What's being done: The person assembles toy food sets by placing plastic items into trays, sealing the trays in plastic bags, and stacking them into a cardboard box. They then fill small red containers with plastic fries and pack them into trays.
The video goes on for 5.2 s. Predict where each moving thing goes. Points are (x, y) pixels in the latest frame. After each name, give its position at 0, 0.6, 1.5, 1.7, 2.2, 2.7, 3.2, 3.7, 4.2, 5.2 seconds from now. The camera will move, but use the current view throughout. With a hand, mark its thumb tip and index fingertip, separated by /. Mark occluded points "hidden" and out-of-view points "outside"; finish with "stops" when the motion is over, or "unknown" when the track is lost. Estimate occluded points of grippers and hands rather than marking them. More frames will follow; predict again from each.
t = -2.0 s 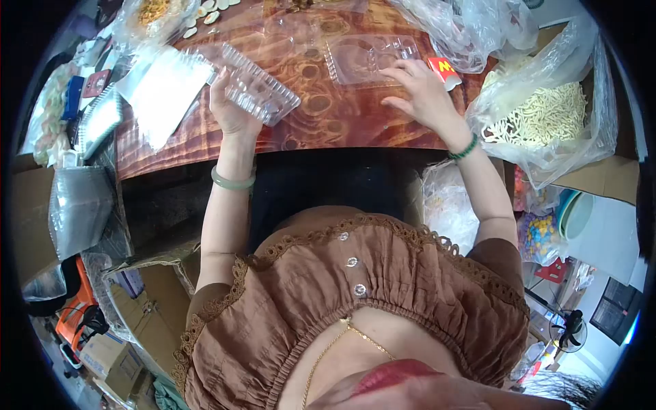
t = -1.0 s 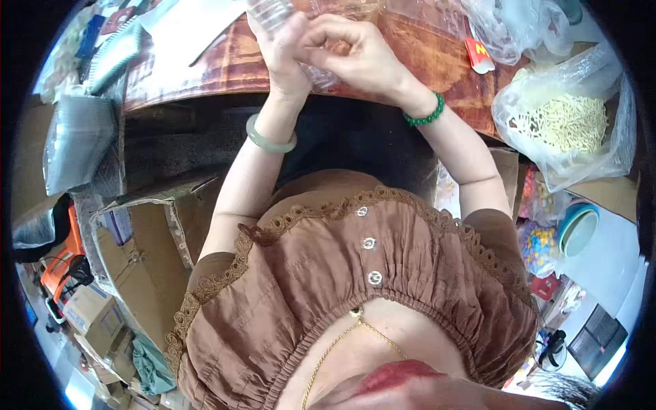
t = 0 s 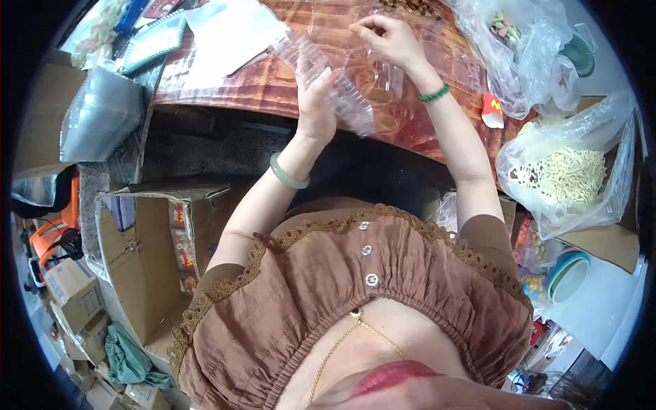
clear plastic blister tray: (326, 84) (362, 77) (346, 66) (346, 65) (341, 53) stops
clear plastic blister tray: (359, 64) (356, 47) (351, 23) stops
clear plastic blister tray: hidden (453, 122) (448, 108) stops
small red fry carton: (493, 110) (493, 110) (493, 110) (496, 113) (494, 110) (520, 173) (515, 182) (520, 184) (527, 172) (529, 166)
left hand: (327, 74)/(308, 51) (378, 114)/(341, 61) (355, 95)/(365, 92) (356, 96)/(365, 93) (514, 115)/(512, 82) (545, 184)/(542, 178) (533, 190)/(530, 186) (537, 190)/(533, 187) (541, 178)/(538, 177) (541, 175)/(540, 170)
right hand: (352, 40)/(352, 33) (476, 100)/(468, 106) (483, 110)/(486, 115) (496, 115)/(503, 126) (516, 133)/(513, 134) (541, 146)/(549, 145) (532, 160)/(544, 152) (528, 159)/(534, 163) (544, 169)/(547, 169) (550, 174)/(549, 165)

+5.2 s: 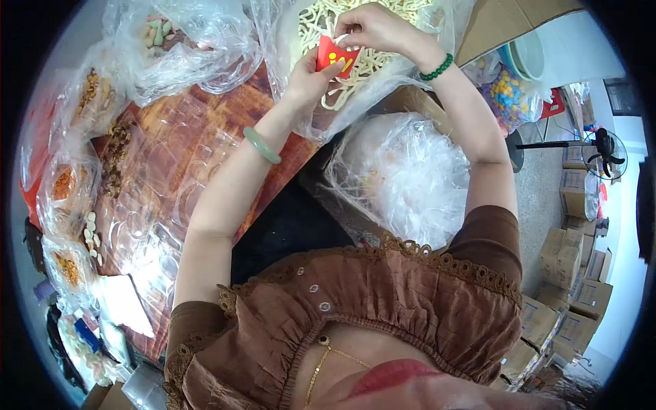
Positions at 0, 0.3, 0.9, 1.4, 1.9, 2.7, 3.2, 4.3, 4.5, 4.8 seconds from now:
small red fry carton: (336, 57) (334, 54) (334, 54) (330, 54) (323, 52) (322, 77) (258, 94) (158, 166) (163, 163) (171, 160)
small bunch of pale plastic fries: (341, 40) (340, 39) (337, 42) (331, 39) (323, 35) (324, 60) (240, 78) (135, 172) stops
left hand: (342, 62)/(338, 55) (339, 57)/(336, 47) (335, 61)/(333, 47) (331, 59)/(333, 50) (328, 57)/(328, 48) (313, 82)/(324, 67) (260, 105)/(258, 83) (150, 191)/(118, 182) (162, 188)/(130, 174) (168, 187)/(145, 169)
right hand: (349, 42)/(338, 36) (345, 41)/(335, 37) (340, 29)/(332, 33) (344, 21)/(341, 15) (332, 35)/(325, 32) (356, 37)/(343, 24) (271, 94)/(261, 85) (150, 163)/(150, 158) (151, 168)/(147, 163) (158, 169)/(162, 163)

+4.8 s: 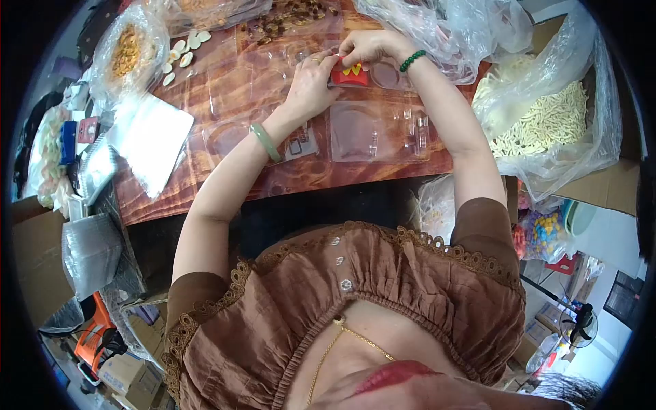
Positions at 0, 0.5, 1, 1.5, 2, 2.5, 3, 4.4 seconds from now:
left hand: (338, 88)/(336, 55) (338, 88)/(336, 56) (358, 163)/(365, 134) (158, 26)/(146, 6) unknown
right hand: (342, 67)/(345, 67) (365, 55)/(366, 38) (392, 149)/(373, 115) (238, 21)/(217, 7) outside outside outside outside

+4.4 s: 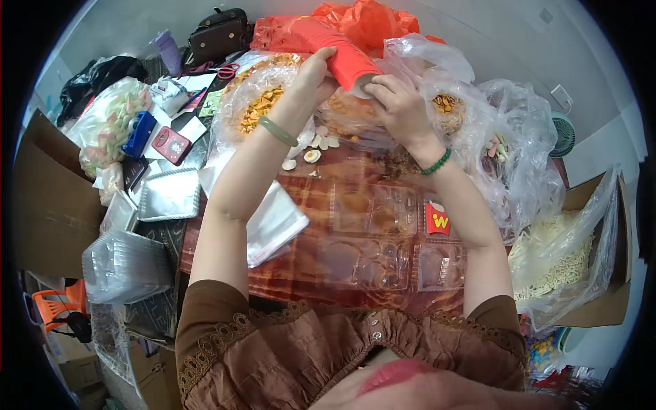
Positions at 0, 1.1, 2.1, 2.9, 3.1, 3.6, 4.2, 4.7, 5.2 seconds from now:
long stack of red fry cartons: (336, 53) (497, 213) (504, 223) (498, 216) (497, 211) (496, 201) (494, 184) (498, 199) (496, 206)
clear bag of pastel toy pieces: (515, 154) (515, 154) (508, 185) (515, 190) (521, 191) (536, 194) (545, 219) stops
left hand: (332, 45)/(344, 48) (487, 224)/(493, 204) (478, 207)/(512, 203) (475, 204)/(510, 190) unknown
right hand: (372, 100)/(368, 91) (507, 235)/(506, 229) (517, 185)/(516, 178) (497, 162)/(507, 143) unknown

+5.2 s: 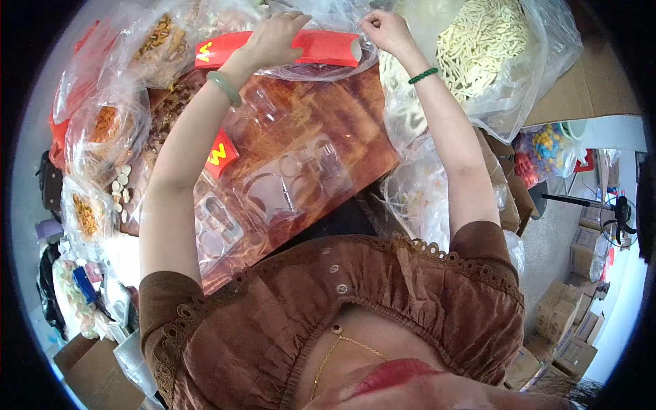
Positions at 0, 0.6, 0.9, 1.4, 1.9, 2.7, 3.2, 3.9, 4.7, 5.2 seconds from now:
long stack of red fry cartons: (279, 48) (263, 49) (280, 54) stops
small red fry carton: hidden (345, 47) (349, 38) (328, 40) (432, 90) (402, 70) (412, 80) (421, 85) (432, 81) (427, 69)
clear bag of pale plastic fries: (480, 49) (480, 49) (480, 49) (458, 84) (491, 95) (471, 61) stops
left hand: (300, 56)/(308, 17) (330, 67)/(339, 27) (335, 60)/(342, 20) (318, 51)/(319, 24) (413, 87)/(424, 55) (408, 74)/(395, 63) (417, 87)/(408, 71) (426, 91)/(419, 82) (438, 87)/(428, 76) (433, 72)/(424, 59)
right hand: (357, 24)/(364, 20) (360, 56)/(363, 57) (372, 58)/(379, 46) (407, 106)/(423, 88) (380, 82)/(385, 71) (440, 52)/(455, 43) (440, 63)/(448, 55) (440, 78)/(445, 62) (458, 54)/(465, 45) (440, 61)/(437, 57)

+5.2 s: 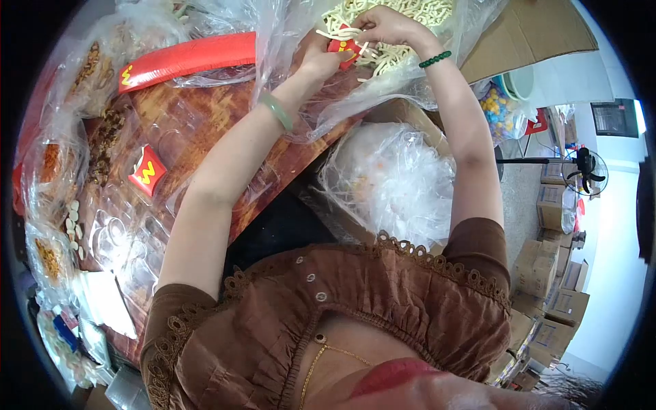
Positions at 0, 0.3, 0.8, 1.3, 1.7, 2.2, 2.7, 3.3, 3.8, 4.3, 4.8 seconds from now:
small red fry carton: (344, 48) (343, 49) (345, 49) (333, 47) (341, 54) (341, 58) (335, 61) (335, 63) (336, 62) (255, 104) (180, 158)
small bunch of pale plastic fries: (342, 35) (342, 42) (353, 33) (343, 33) (349, 39) (350, 40) (340, 44) (341, 46) (348, 48) (264, 87) (160, 137)
left hand: (350, 50)/(341, 39) (350, 51)/(343, 43) (349, 52)/(343, 39) (338, 48)/(336, 36) (342, 55)/(341, 42) (336, 57)/(349, 45) (331, 62)/(340, 48) (334, 66)/(340, 51) (341, 66)/(338, 49) (264, 111)/(255, 87) (188, 158)/(175, 137)
right hand: (356, 37)/(354, 34) (352, 38)/(355, 37) (353, 30)/(355, 30) (362, 35)/(359, 29) (370, 22)/(367, 16) (377, 39)/(363, 39) (391, 21)/(396, 13) (400, 18)/(398, 12) (354, 50)/(352, 37) (269, 82)/(264, 69) (180, 148)/(166, 136)

